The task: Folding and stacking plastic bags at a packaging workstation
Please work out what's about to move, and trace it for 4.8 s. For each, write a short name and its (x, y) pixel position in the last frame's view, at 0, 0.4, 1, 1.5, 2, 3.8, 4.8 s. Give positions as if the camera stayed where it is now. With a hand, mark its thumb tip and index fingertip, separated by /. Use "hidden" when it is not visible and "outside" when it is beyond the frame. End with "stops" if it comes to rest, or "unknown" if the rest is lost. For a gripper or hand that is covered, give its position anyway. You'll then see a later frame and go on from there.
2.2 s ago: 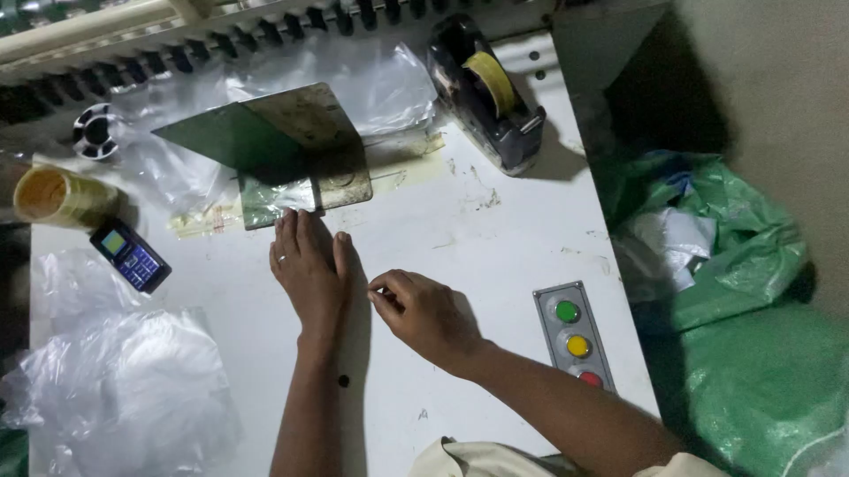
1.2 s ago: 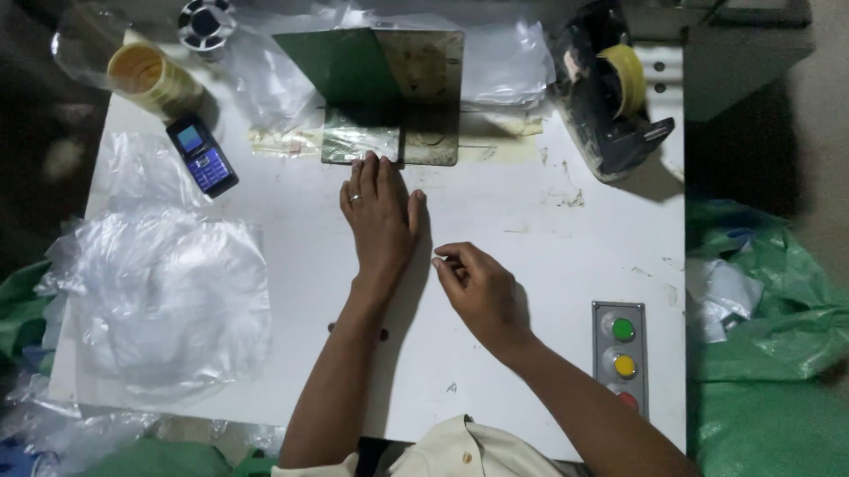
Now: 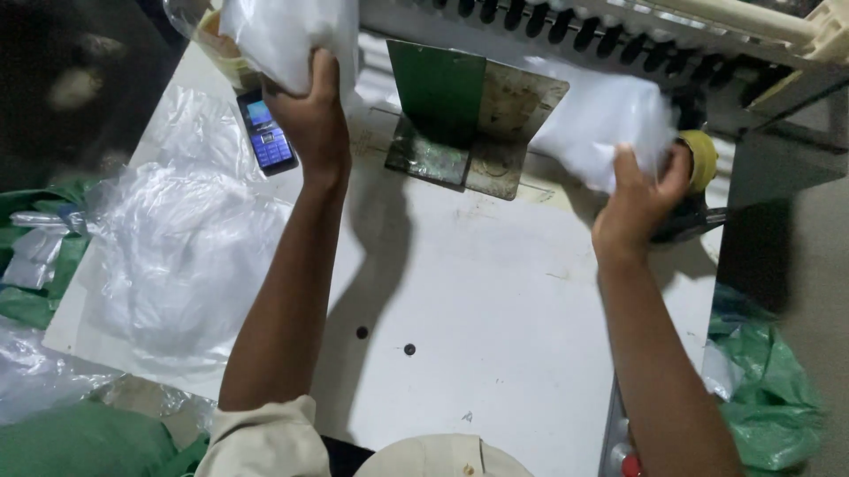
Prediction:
stack of small clear plastic bags: (608, 126) (630, 313) outside (532, 431) (551, 422) (546, 412) (543, 412)
stack of small clear plastic bags: (292, 37) (463, 335) (435, 303) stops
single clear plastic wrapper bag: hidden hidden hidden hidden hidden (500, 385) (542, 392)
left hand: (329, 56)/(297, 38) (446, 322)/(454, 285) outside outside/(428, 420) (404, 415)/(410, 411) (555, 450)/(543, 434) (528, 371)/(532, 374)
right hand: (623, 150)/(653, 146) (650, 330)/(693, 299) outside (540, 467)/(551, 430) (509, 449)/(520, 426) (591, 463)/(588, 450) (537, 470)/(547, 420)

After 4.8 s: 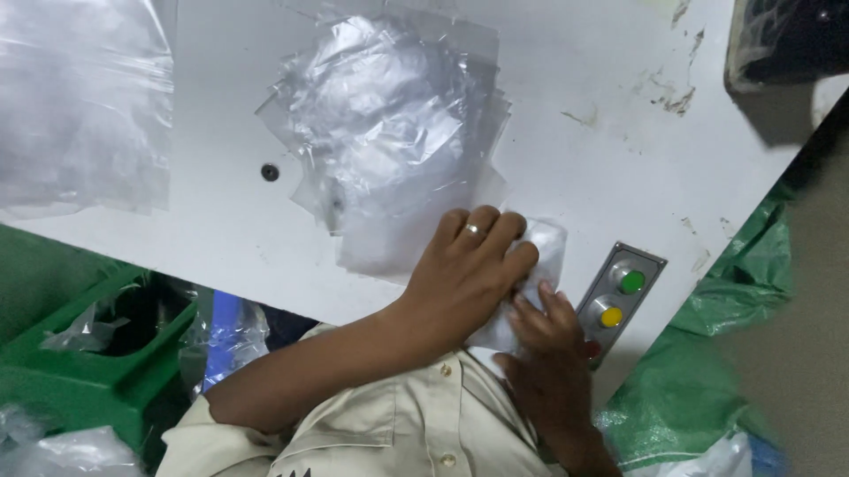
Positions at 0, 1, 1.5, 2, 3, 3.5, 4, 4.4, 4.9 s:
stack of small clear plastic bags: (517, 298) (521, 328) (517, 326) (585, 247) (578, 233) (727, 320) hidden hidden hidden
stack of small clear plastic bags: (387, 133) (387, 133) (387, 133) (387, 133) (387, 133) (387, 133) (387, 133) (403, 156) (451, 343)
single clear plastic wrapper bag: (524, 278) (521, 328) (517, 326) (585, 247) (578, 233) (727, 320) hidden hidden hidden
left hand: (513, 255)/(517, 261) (516, 287)/(499, 278) (478, 270)/(494, 275) (586, 321)/(576, 325) (625, 304)/(608, 296) (550, 304)/(547, 292) (332, 213)/(289, 174) (378, 165)/(273, 104) (387, 376)/(396, 345)
right hand: (495, 354)/(520, 303) (534, 314)/(539, 291) (530, 299)/(539, 291) outside (609, 277)/(599, 300) (731, 321)/(751, 333) (544, 228)/(580, 182) (457, 219)/(511, 161) (482, 346)/(472, 305)

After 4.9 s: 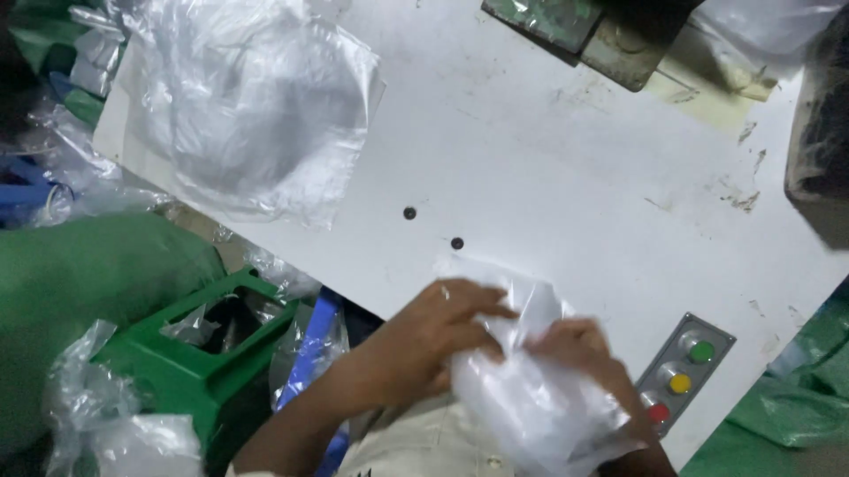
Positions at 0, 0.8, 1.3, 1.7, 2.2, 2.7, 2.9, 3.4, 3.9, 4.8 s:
stack of small clear plastic bags: (531, 378) (531, 317) (615, 273) (556, 282) (558, 307) (548, 353) (554, 359) (509, 330) (556, 281) (527, 341)
single clear plastic wrapper bag: hidden hidden hidden (358, 202) (465, 283) (519, 272) (518, 281) (516, 289) (580, 275) (536, 338)
left hand: (482, 389)/(496, 360) (511, 337)/(523, 324) (318, 222)/(297, 210) (376, 241)/(367, 229) (489, 271)/(491, 292) (572, 353)/(565, 341) (576, 346)/(570, 335) (632, 387)/(621, 375) (564, 312)/(585, 273) (553, 316)/(546, 283)
right hand: (558, 384)/(551, 347) (505, 358)/(535, 318) (593, 296)/(621, 256) (535, 298)/(552, 274) (540, 328)/(561, 304) (541, 333)/(559, 302) (547, 334)/(560, 314) (543, 372)/(544, 358) (606, 303)/(609, 294) (543, 342)/(578, 288)

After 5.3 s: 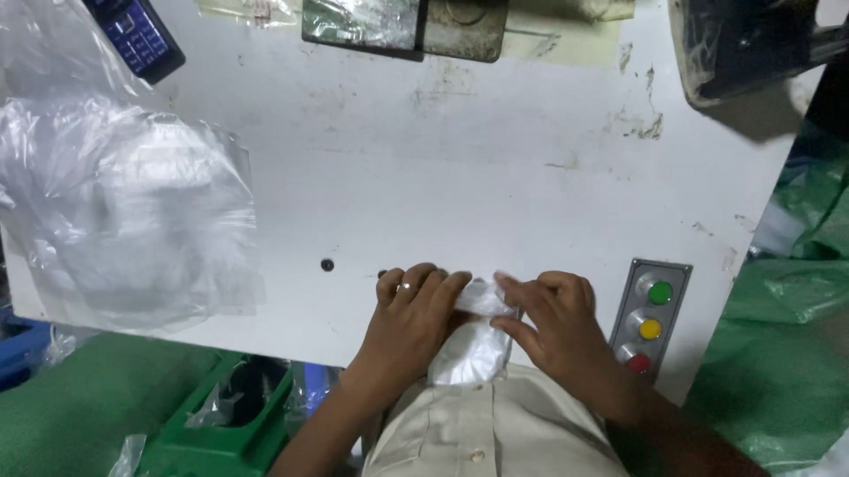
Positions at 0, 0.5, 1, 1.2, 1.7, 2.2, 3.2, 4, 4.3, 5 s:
stack of small clear plastic bags: (474, 334) (469, 335) (472, 317) (462, 279) (453, 273) (518, 317) outside hidden hidden hidden
single clear plastic wrapper bag: (474, 334) (469, 335) (472, 317) (462, 279) (453, 273) (518, 317) outside hidden hidden hidden
small piece of clear tape: hidden hidden hidden hidden (733, 156) (505, 325) hidden hidden hidden hidden
left hand: (463, 306)/(466, 284) (454, 301)/(446, 297) (452, 343)/(437, 345) (481, 328)/(474, 328) (479, 316)/(476, 327) (510, 341)/(496, 349) (421, 290)/(423, 242) (343, 152)/(347, 76) (361, 188)/(360, 78) (485, 182)/(452, 123)
right hand: (493, 330)/(506, 283) (486, 310)/(486, 296) (698, 172)/(719, 155) outside/(835, 23) (716, 170)/(712, 197) (512, 315)/(526, 332) outside (523, 198)/(562, 122) (534, 192)/(561, 118) (554, 90)/(598, 33)

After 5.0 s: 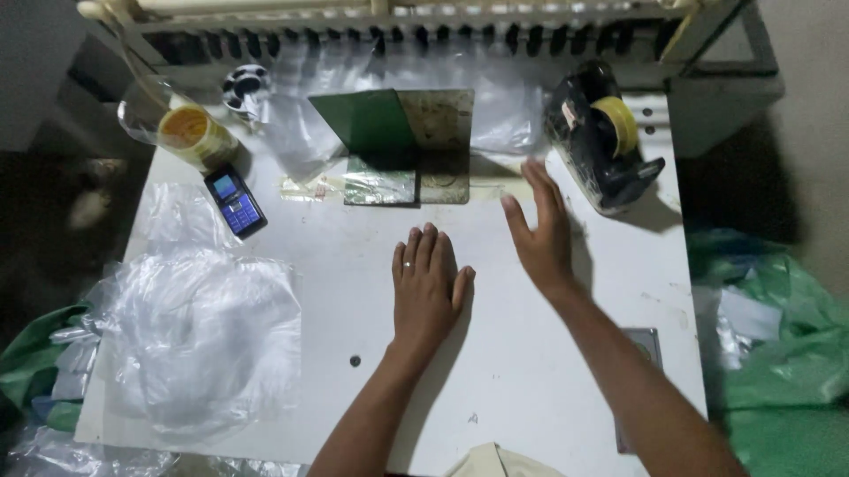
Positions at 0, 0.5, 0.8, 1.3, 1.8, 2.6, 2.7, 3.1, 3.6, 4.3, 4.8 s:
stack of small clear plastic bags: (507, 117) (507, 117) (507, 117) (507, 117) (490, 112) (584, 198) (588, 215) (483, 386) (458, 476) (459, 430) (476, 408)
stack of small clear plastic bags: (299, 130) (299, 130) (299, 130) (299, 130) (306, 125) (376, 218) (431, 302) (406, 320) (409, 298) stops
left hand: (474, 275)/(446, 241) (471, 274)/(441, 240) (443, 266)/(415, 227) (308, 223)/(316, 202) (279, 98)/(298, 140) (364, 233)/(353, 205) (392, 286)/(392, 251) (387, 327)/(334, 296) outside (467, 454)/(469, 422) (269, 386)/(261, 394)
right hand: (503, 209)/(520, 178) (497, 220)/(524, 192) (543, 207)/(590, 174) (566, 167)/(571, 159) (525, 79)/(530, 102) (596, 202)/(622, 183) (604, 218)/(624, 194) (559, 400)/(564, 377) outside/(502, 438) (502, 474)/(500, 426) (515, 416)/(520, 382)

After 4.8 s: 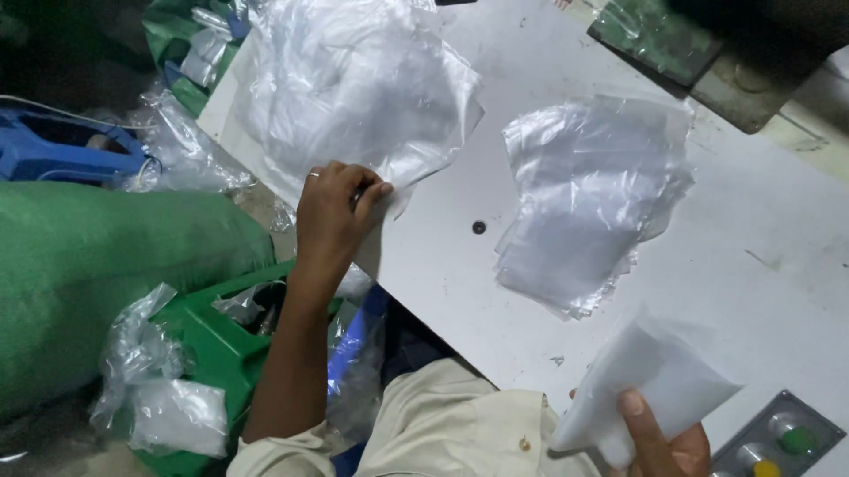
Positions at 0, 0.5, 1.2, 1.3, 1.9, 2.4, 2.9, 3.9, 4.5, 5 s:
stack of small clear plastic bags: (643, 387) (637, 380) (549, 382) (552, 390) (640, 407) (667, 359) (664, 345) (648, 353) (681, 329) (683, 330)
single clear plastic wrapper bag: (405, 159) (423, 172) (532, 283) (531, 285) (626, 366) (678, 357) (673, 329) (648, 347) (684, 319) (688, 319)
left hand: (385, 186)/(373, 188) (444, 216)/(432, 220) (566, 332)/(552, 344) (587, 340)/(569, 346) outside/(694, 461) (658, 405)/(672, 361) (675, 326)/(685, 288) (640, 329)/(636, 319) (677, 326)/(672, 311) (641, 329)/(624, 314)
right hand: (631, 394)/(646, 360) (607, 381)/(638, 360) (559, 411)/(552, 354) (546, 404)/(551, 358) (643, 431)/(645, 403) (677, 393)/(703, 408) (562, 419)/(645, 398) (586, 413)/(632, 382) (590, 365)/(701, 336) (601, 382)/(672, 342)

